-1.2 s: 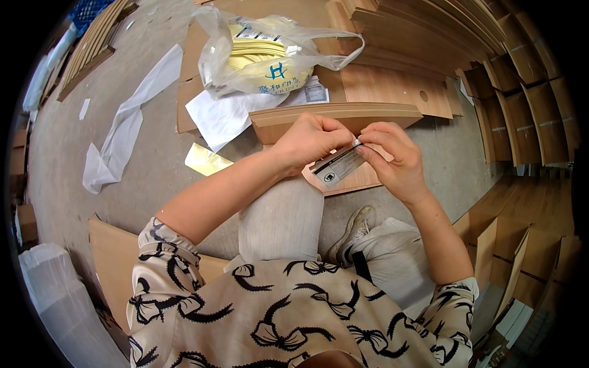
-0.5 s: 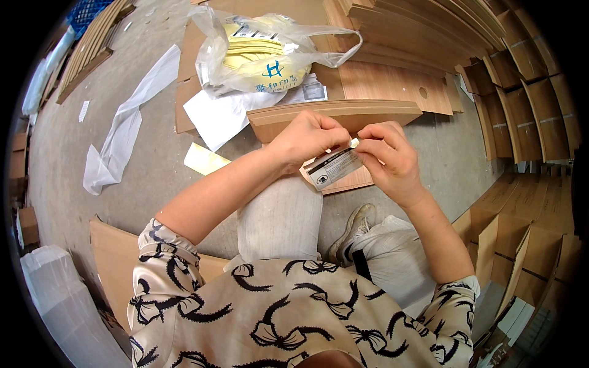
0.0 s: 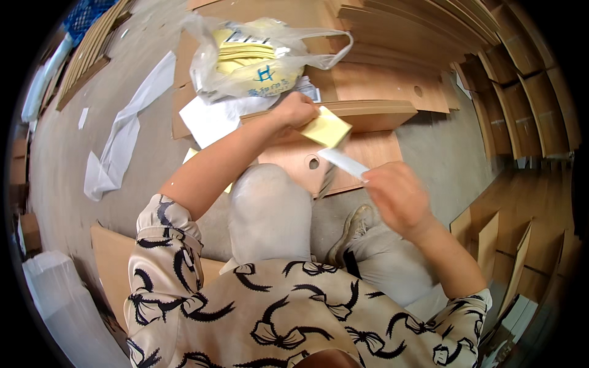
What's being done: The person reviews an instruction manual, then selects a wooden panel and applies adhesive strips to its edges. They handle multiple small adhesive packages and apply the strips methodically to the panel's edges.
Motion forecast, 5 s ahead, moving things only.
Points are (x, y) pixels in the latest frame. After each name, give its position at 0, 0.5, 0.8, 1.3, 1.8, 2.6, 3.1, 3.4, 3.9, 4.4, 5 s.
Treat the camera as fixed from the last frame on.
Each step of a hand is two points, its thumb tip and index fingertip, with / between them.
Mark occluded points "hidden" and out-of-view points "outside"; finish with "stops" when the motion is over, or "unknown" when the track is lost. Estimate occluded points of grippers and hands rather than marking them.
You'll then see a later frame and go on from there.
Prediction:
black-and-white warning label: (344, 163) (393, 142) (393, 133) (387, 127) (388, 125) (391, 125) (391, 125) (391, 125) (393, 126) (387, 129) hidden
yellow label backing strip: (327, 128) (326, 172) (344, 175) (324, 171) (323, 170) (321, 168) (312, 137) (332, 121) (348, 122) (340, 149) (368, 138)
wooden panel with round hole: (352, 121) (352, 121) (352, 121) (352, 121) (352, 121) (352, 121) (362, 124) (368, 123) (369, 123) (366, 127) (360, 165)
left hand: (317, 114)/(315, 116) (338, 156)/(333, 157) (368, 152)/(381, 144) (360, 146)/(368, 137) (353, 143)/(362, 137) (331, 156)/(333, 147) (334, 118)/(325, 119) (355, 101)/(346, 103) (370, 105)/(362, 107) (363, 143)/(368, 116) (387, 115)/(380, 118)
right hand: (376, 186)/(377, 178) (401, 144)/(404, 141) (394, 135)/(397, 134) (392, 130)/(394, 130) (405, 127)/(409, 130) (352, 144)/(350, 142) (414, 116)/(413, 115) (416, 116)/(415, 115) (415, 118)/(415, 116) (415, 118)/(417, 115) (413, 143)/(414, 136)

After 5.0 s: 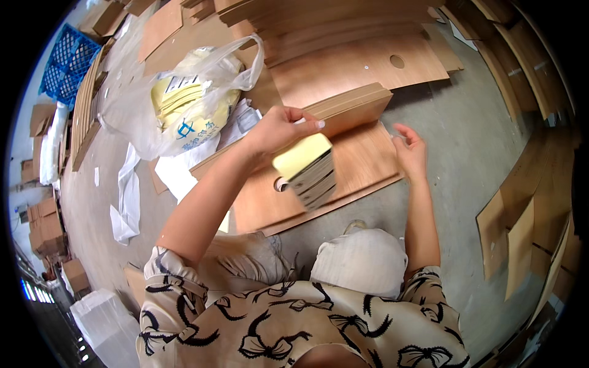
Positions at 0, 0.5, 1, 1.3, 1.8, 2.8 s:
yellow label backing strip: (305, 164) (335, 142) (330, 154) (324, 158) (316, 190) (343, 162)
black-and-white warning label: (310, 173) (337, 158) (330, 163) (327, 170) (356, 142) (354, 126)
left hand: (322, 126)/(320, 130) (313, 124)/(312, 102) (327, 151)/(342, 148) (319, 149)/(328, 149) (348, 146)/(342, 141) (351, 129)/(344, 132)
right hand: (393, 136)/(394, 126) (351, 146)/(348, 145) (342, 158)/(342, 151) (343, 172)/(344, 168) (369, 137)/(365, 130) (360, 126)/(360, 124)

